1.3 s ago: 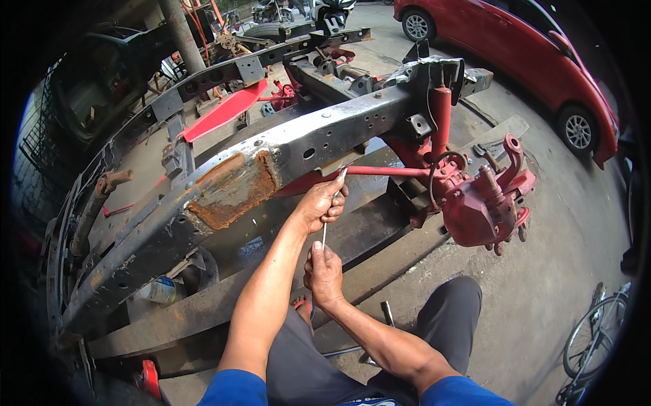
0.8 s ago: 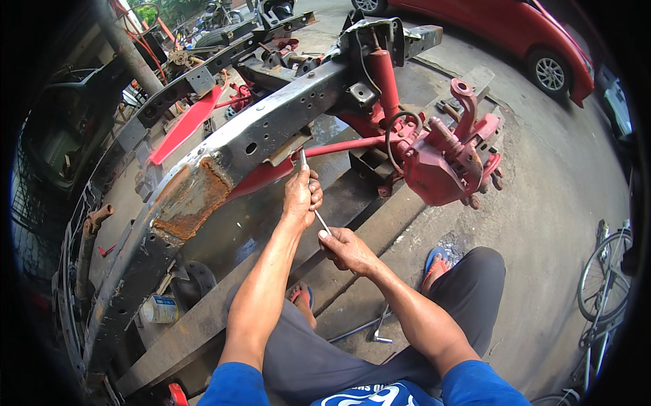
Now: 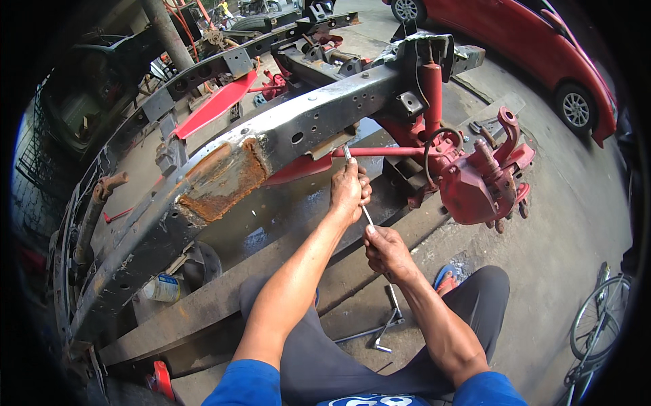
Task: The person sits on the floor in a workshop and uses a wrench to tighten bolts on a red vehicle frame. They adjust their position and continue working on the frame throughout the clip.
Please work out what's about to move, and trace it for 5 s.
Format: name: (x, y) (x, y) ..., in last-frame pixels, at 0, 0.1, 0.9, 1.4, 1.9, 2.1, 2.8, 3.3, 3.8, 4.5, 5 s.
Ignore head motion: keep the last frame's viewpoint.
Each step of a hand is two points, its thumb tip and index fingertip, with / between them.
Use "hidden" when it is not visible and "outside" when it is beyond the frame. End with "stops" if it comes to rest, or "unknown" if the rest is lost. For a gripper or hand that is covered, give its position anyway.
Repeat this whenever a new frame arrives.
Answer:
silver open-end wrench: (353, 172) (341, 175) (353, 172) (355, 169) (365, 165) (358, 170) (357, 166) (349, 170) (354, 171) (329, 174) (331, 175)
long slim silver wrench: (371, 225) (345, 229) (387, 228) (401, 220) (414, 219) (406, 222) (405, 218) (386, 229) (384, 232) (323, 234) (346, 238)
left hand: (351, 158)/(361, 172) (342, 159)/(349, 174) (350, 161)/(361, 172) (351, 156)/(363, 165) (363, 156)/(375, 166) (356, 159)/(368, 167) (354, 155)/(366, 163) (346, 156)/(357, 166) (352, 157)/(364, 170) (332, 160)/(338, 175) (332, 161)/(338, 175)
right hand: (366, 226)/(366, 245) (338, 228)/(337, 248) (377, 228)/(381, 245) (390, 219)/(392, 234) (404, 219)/(400, 235) (398, 222)/(393, 238) (398, 218)/(391, 228) (376, 225)/(373, 237) (378, 225)/(384, 251) (313, 231)/(312, 251) (341, 240)/(340, 254)

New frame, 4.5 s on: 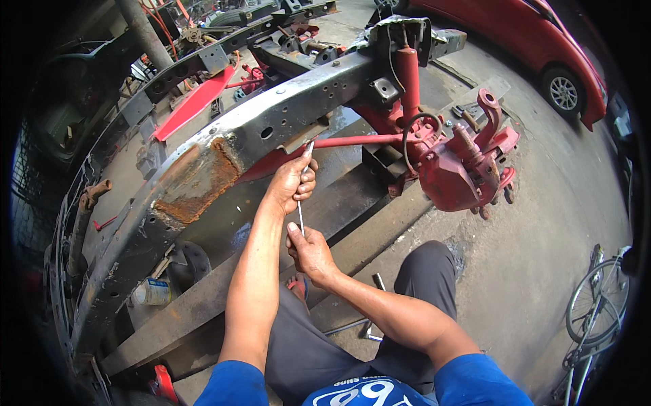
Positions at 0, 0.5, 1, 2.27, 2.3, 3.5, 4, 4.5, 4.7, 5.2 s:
silver open-end wrench: (305, 166) (307, 167) (319, 164) (332, 153) (333, 153) (345, 146) (345, 146) (341, 143) stops
long slim silver wrench: (302, 227) (325, 231) (356, 219) hidden hidden (379, 289) (378, 288) (377, 287) (374, 286) (383, 280)
left hand: (307, 152)/(314, 167) (308, 153)/(315, 166) (315, 150)/(327, 160) (328, 144)/(339, 143) (329, 143)/(341, 141) (346, 139)/(348, 139) (346, 139)/(347, 139) (343, 135)/(344, 136) (341, 131)/(346, 133) (339, 138)/(343, 139)
right hand: (291, 225)/(292, 246) (320, 233)/(321, 247) (350, 223)/(350, 229) (394, 292)/(390, 288) (393, 293)/(388, 289) (388, 290)/(384, 287) (389, 290)/(385, 287) (388, 289)/(384, 286) (384, 288)/(380, 286) (389, 282)/(388, 280)

